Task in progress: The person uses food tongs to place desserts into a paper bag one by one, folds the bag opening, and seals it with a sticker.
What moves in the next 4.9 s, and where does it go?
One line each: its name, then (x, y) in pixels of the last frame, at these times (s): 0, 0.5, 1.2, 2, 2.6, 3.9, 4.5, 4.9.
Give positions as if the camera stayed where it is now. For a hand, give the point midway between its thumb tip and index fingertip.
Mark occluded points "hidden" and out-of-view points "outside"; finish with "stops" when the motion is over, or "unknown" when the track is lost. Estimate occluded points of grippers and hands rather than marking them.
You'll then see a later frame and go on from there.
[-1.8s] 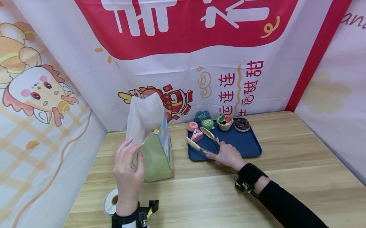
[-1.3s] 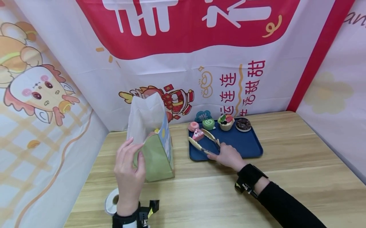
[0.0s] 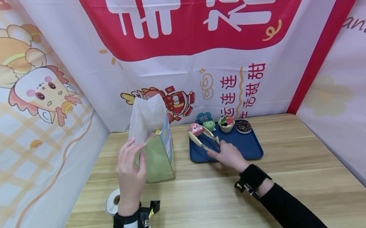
cream-tipped metal food tongs: (205, 141) (204, 137) (202, 131) (198, 118) (187, 114) (171, 123) (195, 115) (210, 115)
pink cake slice: (196, 129) (194, 125) (191, 118) (186, 103) (172, 96) (152, 134) hidden hidden
right hand: (211, 151) (209, 146) (208, 142) (206, 131) (196, 129) (185, 137) (203, 131) (216, 132)

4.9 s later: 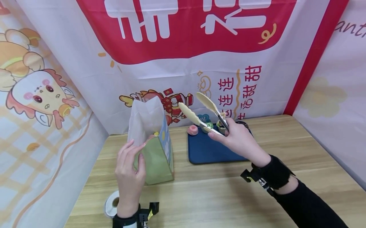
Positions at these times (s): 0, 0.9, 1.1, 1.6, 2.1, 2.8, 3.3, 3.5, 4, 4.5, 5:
cream-tipped metal food tongs: (208, 116) (229, 118) (232, 119) (236, 122) (239, 125) (244, 129) (248, 131) (249, 130) (250, 131) (251, 133) (249, 136)
right hand: (214, 133) (233, 131) (235, 131) (239, 131) (243, 136) (247, 141) (249, 144) (250, 143) (252, 142) (251, 146) (250, 149)

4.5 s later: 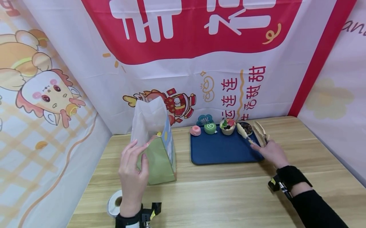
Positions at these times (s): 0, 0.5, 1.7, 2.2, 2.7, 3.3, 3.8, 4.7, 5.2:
cream-tipped metal food tongs: (254, 134) (253, 137) (251, 134) (249, 129) (238, 123) (225, 118) (214, 115) (197, 114) (187, 114)
chocolate sprinkle donut: (246, 129) (246, 129) (245, 126) (241, 119) (228, 112) (214, 107) (202, 103) (183, 103) (173, 104)
right hand: (254, 147) (253, 150) (254, 146) (252, 141) (241, 134) (230, 130) (221, 129) (206, 130) (197, 129)

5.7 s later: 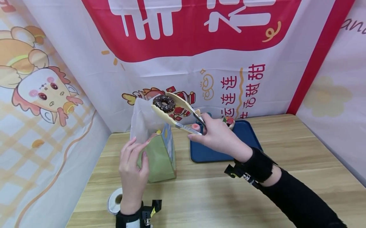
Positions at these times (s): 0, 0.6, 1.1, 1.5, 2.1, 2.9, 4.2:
cream-tipped metal food tongs: (180, 115) (170, 121) (170, 121) (182, 115) (198, 112) (214, 114) (227, 119)
chocolate sprinkle donut: (164, 104) (151, 109) hidden hidden hidden hidden hidden
right hand: (191, 130) (181, 133) (182, 133) (194, 131) (205, 126) (219, 128) (232, 128)

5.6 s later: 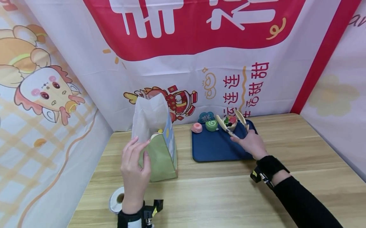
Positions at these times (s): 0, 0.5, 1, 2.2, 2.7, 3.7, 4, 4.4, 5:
cream-tipped metal food tongs: (233, 125) (234, 128) (234, 129) (236, 127) (235, 124) (219, 117) (214, 114) (206, 112) (194, 112)
fruit-topped cupcake: (230, 123) (230, 123) (230, 123) (233, 121) (231, 116) (210, 107) (205, 103) (196, 100) (185, 100)
right hand: (237, 134) (238, 137) (236, 141) (238, 138) (236, 135) (221, 130) (217, 126) (212, 125) (203, 126)

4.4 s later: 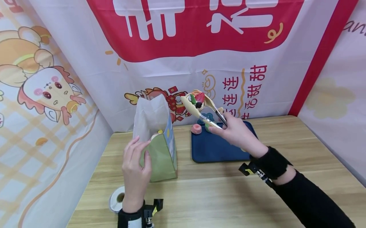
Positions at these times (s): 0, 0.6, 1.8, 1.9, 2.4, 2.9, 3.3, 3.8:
cream-tipped metal food tongs: (205, 112) (193, 112) (172, 118) (171, 118) (168, 122) (173, 116) (193, 110) (204, 114)
fruit-topped cupcake: (196, 101) (185, 100) (159, 106) (158, 108) (155, 112) hidden hidden hidden
right hand: (211, 125) (202, 126) (184, 133) (182, 134) (178, 134) (186, 132) (200, 125) (209, 125)

